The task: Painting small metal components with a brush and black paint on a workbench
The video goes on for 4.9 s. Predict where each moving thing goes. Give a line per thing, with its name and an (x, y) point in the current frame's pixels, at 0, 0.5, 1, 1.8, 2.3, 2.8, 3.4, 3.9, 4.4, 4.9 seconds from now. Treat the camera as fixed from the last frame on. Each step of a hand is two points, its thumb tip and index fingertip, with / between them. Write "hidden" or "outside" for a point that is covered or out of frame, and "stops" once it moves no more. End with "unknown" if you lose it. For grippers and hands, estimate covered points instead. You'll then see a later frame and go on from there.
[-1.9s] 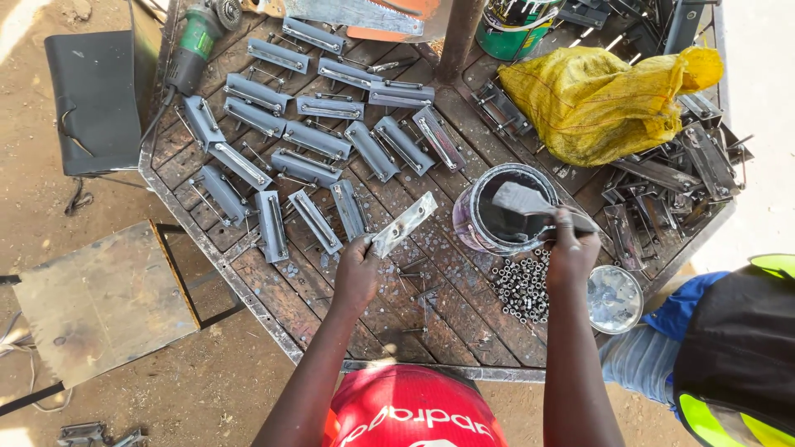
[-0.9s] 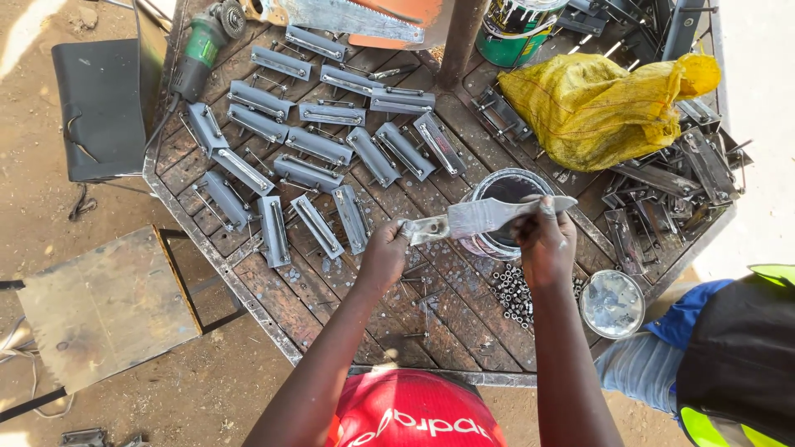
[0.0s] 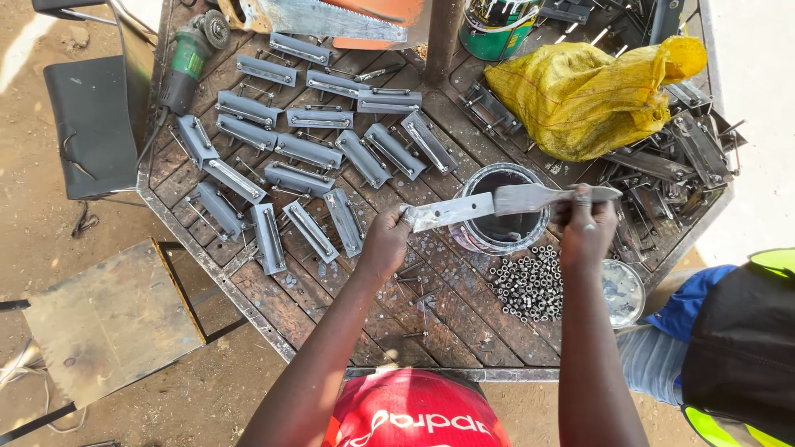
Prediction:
paintbrush coated in grey paint: (547, 196) (501, 196) (496, 194) (511, 200) (508, 216) (541, 219) (529, 202) (514, 204) (545, 206) (527, 221)
metal angle bracket with holes: (450, 212) (417, 210) (420, 205) (421, 207) (423, 209) (430, 212) (460, 209) (463, 211) (467, 213) (471, 206)
left hand: (410, 214)/(418, 228) (378, 218)/(392, 227) (384, 212)/(393, 225) (383, 213)/(393, 228) (388, 216)/(397, 233) (398, 216)/(404, 233) (437, 208)/(445, 223) (442, 204)/(450, 220) (430, 212)/(439, 226) (429, 211)/(427, 218)
right hand: (587, 188)/(575, 192) (497, 195)/(498, 191) (491, 198)/(497, 199) (515, 204)/(515, 196) (523, 215)/(518, 207) (566, 226)/(563, 227) (573, 193)/(566, 200) (548, 192)/(540, 197) (579, 197)/(575, 205) (568, 218)/(551, 214)

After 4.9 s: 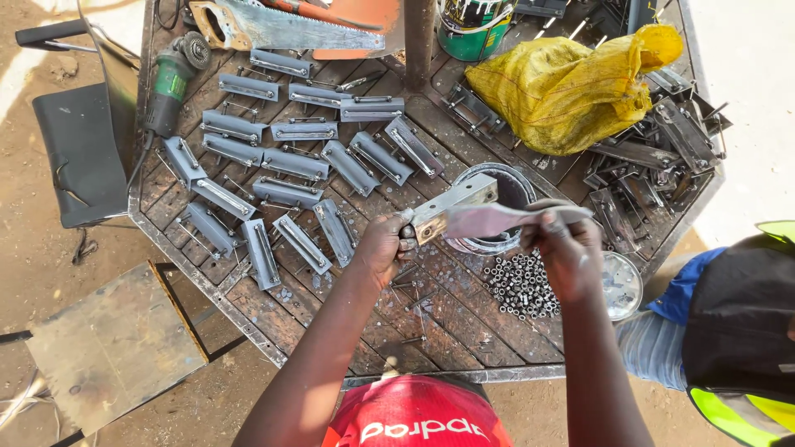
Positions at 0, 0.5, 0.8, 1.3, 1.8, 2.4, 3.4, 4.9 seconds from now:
paintbrush coated in grey paint: (507, 219) (569, 193) (497, 239) (581, 195) (527, 220) (463, 267) (506, 241) (562, 225)
metal angle bracket with holes: (452, 207) (459, 205) (454, 200) (463, 212) (452, 192) (435, 177) (461, 212) (436, 238)
left hand: (411, 215)/(409, 223) (418, 218)/(413, 223) (414, 217)/(406, 224) (418, 230)/(405, 237) (415, 223)/(409, 228) (401, 214)/(399, 214) (411, 223)/(413, 230) (399, 243)/(393, 259)
right hand: (546, 213)/(531, 210) (582, 201)/(577, 194) (505, 257)/(499, 241) (622, 202)/(609, 195) (534, 239)/(527, 237) (481, 297)/(470, 275) (539, 241)/(523, 232) (585, 206)/(570, 212)

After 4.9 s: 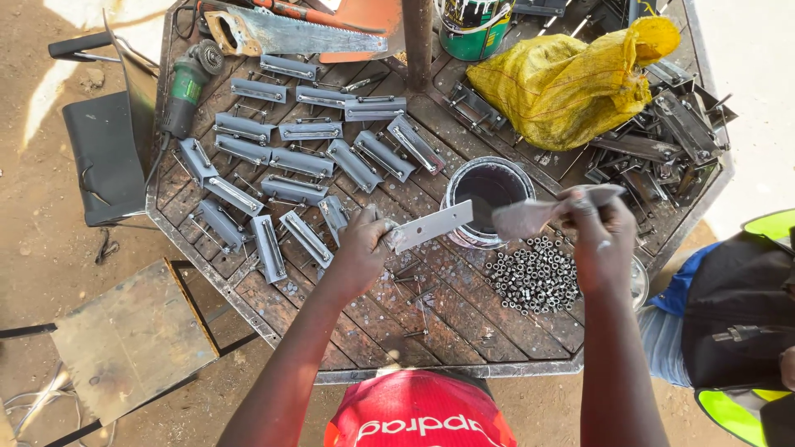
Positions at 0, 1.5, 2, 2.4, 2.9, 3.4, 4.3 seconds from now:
paintbrush coated in grey paint: (553, 211) (468, 239) (486, 245) (464, 229) (516, 212) (441, 227) (520, 207)
metal angle bracket with holes: (431, 226) (401, 235) (394, 227) (419, 221) (424, 220) (432, 224) (417, 215)
left hand: (395, 231)/(389, 246) (390, 238)/(400, 255) (363, 252)/(373, 253) (386, 246)/(395, 247) (381, 246)/(393, 246) (392, 242)/(405, 248) (376, 238)/(378, 241)
right hand: (575, 191)/(561, 198) (390, 265)/(409, 254) (495, 229)/(486, 223) (500, 197)/(487, 219) (524, 201)/(529, 206) (451, 238)/(448, 222) (531, 210)/(527, 204)

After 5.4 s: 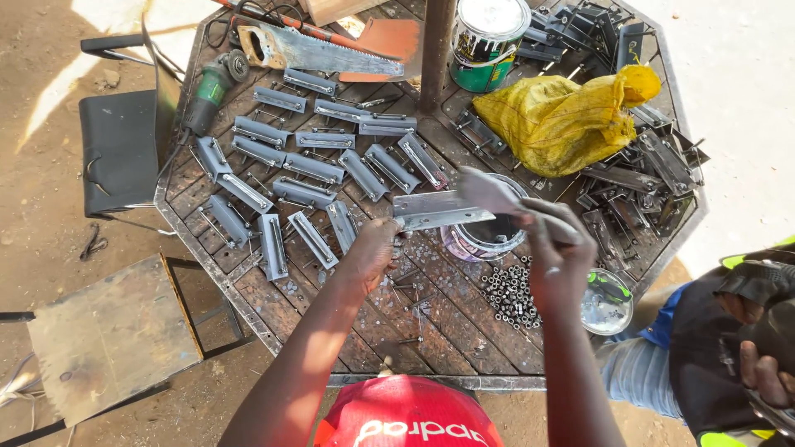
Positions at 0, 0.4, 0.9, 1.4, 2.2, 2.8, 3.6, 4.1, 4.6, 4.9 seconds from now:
paintbrush coated in grey paint: (512, 205) (524, 210) (484, 216) (564, 217) (497, 202) (460, 207) (502, 217) (473, 236) (530, 189) (520, 210)
metal angle bracket with holes: (440, 210) (437, 206) (446, 217) (432, 213) (388, 196) (416, 230) (409, 259) (408, 263) (382, 236) (371, 245)
left hand: (400, 228)/(403, 233) (396, 221)/(404, 223) (411, 214)/(426, 212) (383, 222)/(398, 221) (355, 210)/(365, 217) (370, 240)/(373, 236) (373, 256)/(375, 259) (383, 255)/(377, 262) (345, 241)/(350, 244) (331, 259)/(344, 262)
right hand: (523, 216)/(517, 208) (535, 217)/(533, 212) (517, 197)/(499, 212) (591, 212)/(579, 219) (522, 195)/(512, 194) (492, 184)/(479, 191) (532, 194)/(520, 205) (482, 207)/(485, 226) (529, 215)/(524, 193) (507, 244)/(513, 216)

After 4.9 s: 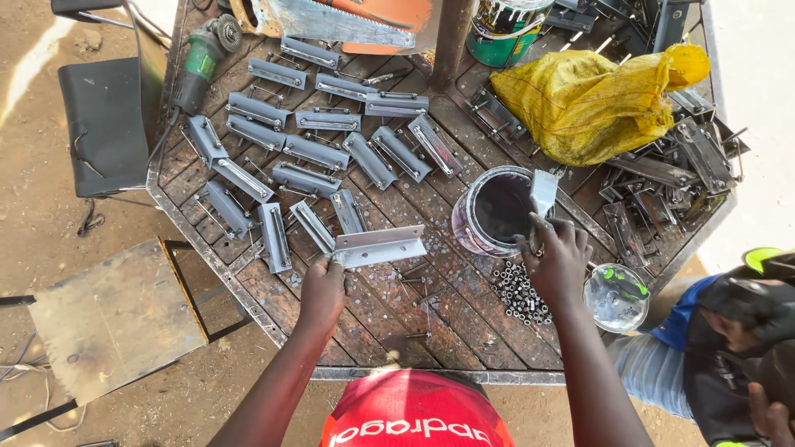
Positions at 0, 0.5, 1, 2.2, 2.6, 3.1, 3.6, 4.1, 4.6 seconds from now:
metal angle bracket with holes: (379, 247) (408, 244) (410, 252) (365, 243) (363, 241) (382, 247) (399, 258) (399, 258) (400, 279)
dark metal strip with two long bolts: (414, 273) (414, 273) hidden (413, 271) (423, 272) (432, 257) (424, 270) (415, 272) (412, 280)
left hand: (337, 263)/(350, 266) (375, 258)/(386, 270) (395, 269)/(407, 285) (343, 254)/(346, 253) (331, 247)/(336, 247) (345, 239)/(350, 241) (362, 250)/(369, 255) (362, 248)/(372, 250) (370, 260)/(376, 265)
right hand: (525, 246)/(533, 216) (422, 280)/(425, 270) (411, 271)/(414, 269) (418, 296)/(419, 297) (441, 285)/(434, 279) (454, 276)/(448, 268) (445, 290)/(440, 280) (436, 294)/(432, 283) (425, 295)/(427, 283)

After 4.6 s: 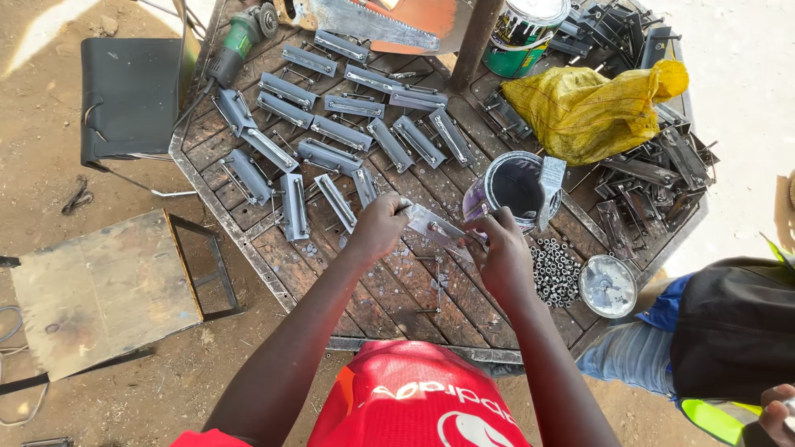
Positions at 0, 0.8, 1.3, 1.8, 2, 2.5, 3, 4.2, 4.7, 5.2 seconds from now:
paintbrush coated in grey paint: (549, 190) (549, 190) (549, 190) (549, 190) (549, 190) (552, 190) (570, 172) (523, 179) (527, 180) (553, 189)
metal angle bracket with holes: (437, 231) (411, 252) (445, 225) (426, 225) (420, 220) (405, 209) (402, 196) (403, 194) (403, 211) (416, 209)
dark metal strip with two long bolts: (447, 235) (408, 256) (439, 241) (426, 242) (418, 236) (404, 205) (401, 191) (402, 189) hidden hidden
left hand: (407, 217)/(411, 223) (413, 222)/(426, 218) (440, 248)/(451, 265) (437, 229)/(437, 252) (423, 227)/(423, 245) (417, 220)/(377, 225) (415, 199)/(376, 215) (417, 191)/(379, 208) (414, 210)/(375, 218) (434, 202)/(383, 199)
right hand: (464, 242)/(467, 230) (434, 247)/(434, 241) (450, 235)/(455, 233) (431, 244)/(436, 240) (424, 249)/(427, 242) (532, 220)/(555, 218) (567, 179)/(576, 167) (523, 179)/(524, 177) (527, 178)/(529, 178) (568, 187)/(562, 189)

